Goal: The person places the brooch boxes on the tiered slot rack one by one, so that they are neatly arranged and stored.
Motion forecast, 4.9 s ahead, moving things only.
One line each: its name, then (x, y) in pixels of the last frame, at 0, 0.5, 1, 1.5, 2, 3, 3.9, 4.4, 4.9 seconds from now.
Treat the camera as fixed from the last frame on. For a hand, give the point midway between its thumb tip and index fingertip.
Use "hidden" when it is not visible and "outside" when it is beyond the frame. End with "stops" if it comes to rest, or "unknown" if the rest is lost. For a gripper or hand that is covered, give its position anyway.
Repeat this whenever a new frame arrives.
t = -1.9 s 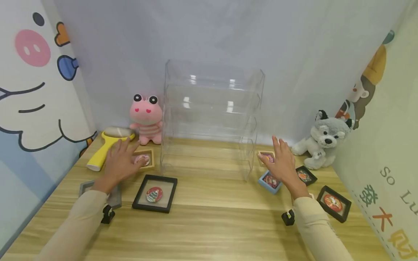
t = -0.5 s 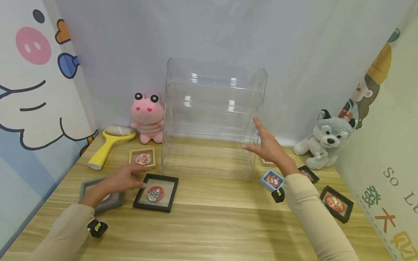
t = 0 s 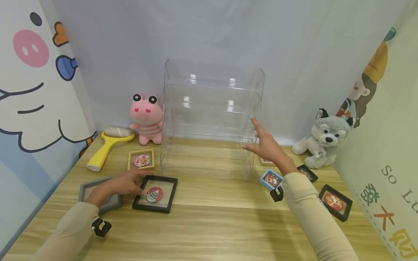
black brooch box with Christmas tree badge: (155, 194) (155, 194) (154, 193) (151, 190) (152, 189) (171, 160) (196, 113) (198, 93) (198, 84)
left hand: (152, 181) (151, 181) (149, 180) (145, 178) (148, 175) (163, 146) (186, 103) (189, 84) (190, 77)

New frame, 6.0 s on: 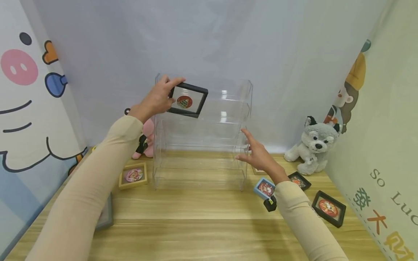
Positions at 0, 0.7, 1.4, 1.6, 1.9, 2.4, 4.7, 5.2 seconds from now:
gray brooch box with red flower badge: (104, 213) (104, 213) (104, 213) (104, 213) (104, 213) (104, 213) hidden (90, 214)
left hand: (179, 92) (175, 94) (174, 92) (172, 91) (163, 89) (135, 116) unknown

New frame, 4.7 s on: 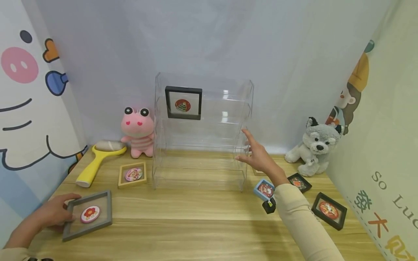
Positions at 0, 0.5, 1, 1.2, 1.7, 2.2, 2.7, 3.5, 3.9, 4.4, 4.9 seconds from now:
gray brooch box with red flower badge: hidden (89, 214) (95, 203) (98, 199) (113, 185) (128, 176) (152, 164) (197, 130) (215, 116) (226, 100) (230, 95)

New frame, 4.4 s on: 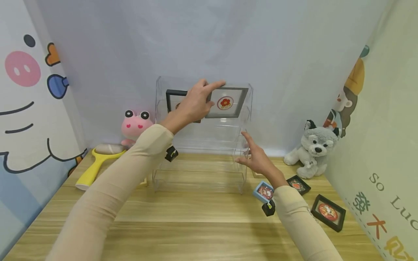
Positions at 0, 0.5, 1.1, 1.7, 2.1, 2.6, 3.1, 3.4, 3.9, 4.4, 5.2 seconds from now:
gray brooch box with red flower badge: (226, 103) (229, 98) (231, 104) (232, 109) stops
left hand: (217, 95) (221, 90) (221, 95) (222, 98) (219, 101) (219, 100) (226, 95) (210, 97) (165, 114) (136, 137) (130, 171)

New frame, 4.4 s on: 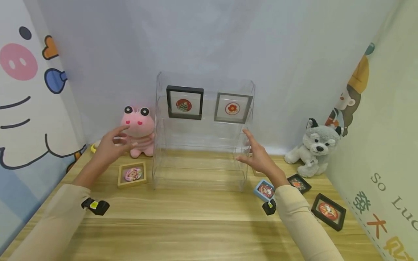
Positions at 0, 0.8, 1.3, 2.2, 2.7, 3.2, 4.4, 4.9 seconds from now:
yellow brooch box with pink badge: (133, 174) (133, 174) (134, 174) (132, 173) (131, 171) (128, 167) (160, 130) (178, 120)
left hand: (136, 134) (129, 168) (129, 170) (131, 170) (128, 167) (122, 160) (151, 124) (170, 115)

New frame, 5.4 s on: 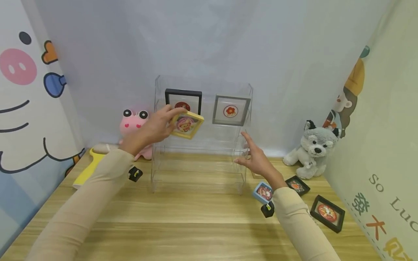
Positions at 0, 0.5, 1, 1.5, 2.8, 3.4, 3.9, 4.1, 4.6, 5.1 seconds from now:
yellow brooch box with pink badge: (186, 125) (188, 128) (186, 129) (186, 129) (182, 132) stops
left hand: (180, 119) (184, 122) (181, 122) (179, 120) (173, 123) (162, 125) (161, 142) stops
right hand: (234, 145) (234, 145) (234, 145) (234, 145) (234, 145) (234, 145) (235, 145) (234, 145) (235, 145) (246, 143)

